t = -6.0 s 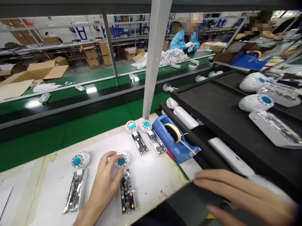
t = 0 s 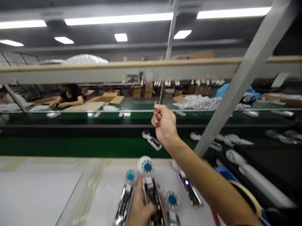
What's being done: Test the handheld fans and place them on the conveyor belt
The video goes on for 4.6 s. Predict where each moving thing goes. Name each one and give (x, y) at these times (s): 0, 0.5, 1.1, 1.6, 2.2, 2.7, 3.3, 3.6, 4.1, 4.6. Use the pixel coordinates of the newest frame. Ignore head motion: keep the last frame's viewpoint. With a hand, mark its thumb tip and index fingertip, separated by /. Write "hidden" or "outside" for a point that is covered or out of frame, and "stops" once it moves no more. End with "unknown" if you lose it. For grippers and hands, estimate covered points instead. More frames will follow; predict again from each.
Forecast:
white handheld fan with blue hub: hidden (144, 188) (147, 185) (151, 210) (152, 213) stops
white handheld fan with blue hub: (152, 140) (152, 140) (152, 140) (152, 140) (152, 140) (149, 138) (145, 134) (150, 131) (146, 130) (143, 130)
white handheld fan with blue hub: (203, 140) (203, 140) (203, 140) (203, 140) (172, 141) (164, 142) (168, 134) (167, 136) (163, 136) (164, 136)
right hand: (156, 107)/(157, 111) (160, 205)/(163, 218) (167, 207)/(171, 207) (173, 216)/(177, 192) (174, 151)/(174, 146) (164, 143)/(166, 144) (166, 147)/(165, 133) (165, 150)/(164, 134) (162, 148)/(161, 133) (163, 150)/(162, 132)

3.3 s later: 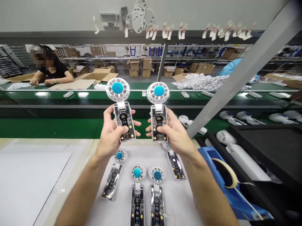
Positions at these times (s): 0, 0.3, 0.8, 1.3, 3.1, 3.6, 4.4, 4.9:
white handheld fan with blue hub: (122, 112) (125, 105) (117, 104) (106, 101) (89, 112) (107, 117) (86, 124) (86, 124)
white handheld fan with blue hub: (159, 112) (156, 114) (151, 113) (150, 114) hidden (153, 122) (140, 123) (140, 123)
white handheld fan with blue hub: hidden hidden hidden hidden (127, 124) (127, 124) (118, 113) (108, 105)
white handheld fan with blue hub: hidden hidden hidden hidden (142, 125) (142, 125) (143, 108) (154, 110)
left hand: (131, 127)/(120, 108) (135, 130)/(125, 109) (135, 129)/(129, 108) (136, 130)/(128, 109) (108, 110)/(104, 111) (118, 120)/(114, 118) (125, 113)/(126, 112) (132, 123)/(123, 106)

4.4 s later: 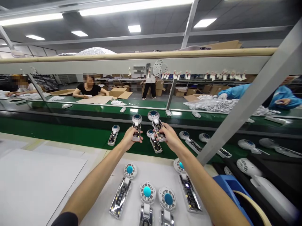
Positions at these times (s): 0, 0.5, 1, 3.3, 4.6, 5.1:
white handheld fan with blue hub: (136, 127) (143, 125) (145, 124) (103, 127) (57, 127) (57, 127)
white handheld fan with blue hub: (157, 126) (168, 129) (163, 128) (181, 128) (188, 129) (173, 131)
white handheld fan with blue hub: hidden hidden hidden (168, 131) (136, 124) (124, 122)
left hand: (139, 128)/(139, 127) (147, 137)/(141, 122) (150, 138)/(143, 122) (129, 124)/(130, 123) (137, 126)/(136, 121) (131, 133)/(125, 116)
right hand: (158, 130)/(157, 124) (165, 141)/(167, 126) (163, 140)/(165, 124) (176, 141)/(179, 121) (182, 138)/(184, 119) (171, 144)/(176, 122)

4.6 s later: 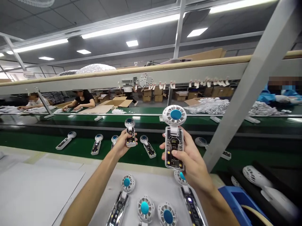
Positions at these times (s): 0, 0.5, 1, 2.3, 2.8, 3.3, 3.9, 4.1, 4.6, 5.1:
white handheld fan with blue hub: (175, 137) (151, 140) (134, 140) hidden (144, 179) stops
white handheld fan with blue hub: (131, 133) (112, 133) (122, 136) (110, 132) (63, 145) (86, 146) (103, 146) stops
white handheld fan with blue hub: (148, 146) (148, 146) (148, 146) (148, 146) (127, 140) (110, 135) (160, 136) (160, 136) (157, 135) (151, 136)
white handheld fan with blue hub: hidden hidden (143, 143) (143, 143) (143, 143) (143, 143) (129, 147) (126, 144) (130, 128) (128, 132)
left hand: (132, 135)/(132, 129) (122, 144)/(117, 126) (126, 150)/(124, 128) (117, 142)/(116, 126) (84, 132)/(83, 132) unknown
right hand: (172, 146)/(175, 126) (161, 153)/(166, 130) (149, 151)/(154, 131) unknown

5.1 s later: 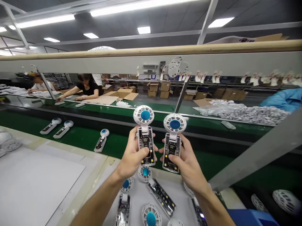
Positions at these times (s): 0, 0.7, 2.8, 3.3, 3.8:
white handheld fan with blue hub: (173, 143) (175, 143) (173, 151) (166, 155) (158, 154)
white handheld fan with blue hub: (145, 136) (149, 137) (135, 146) (130, 149) (130, 149)
white handheld fan with blue hub: (161, 149) (161, 149) (161, 149) (127, 140) (100, 133)
left hand: (151, 146)/(143, 128) (157, 152)/(150, 132) (142, 136)/(139, 135) unknown
right hand: (169, 150)/(175, 133) (171, 155)/(174, 133) (166, 145)/(169, 143) (162, 150)/(165, 148) (168, 156)/(167, 151)

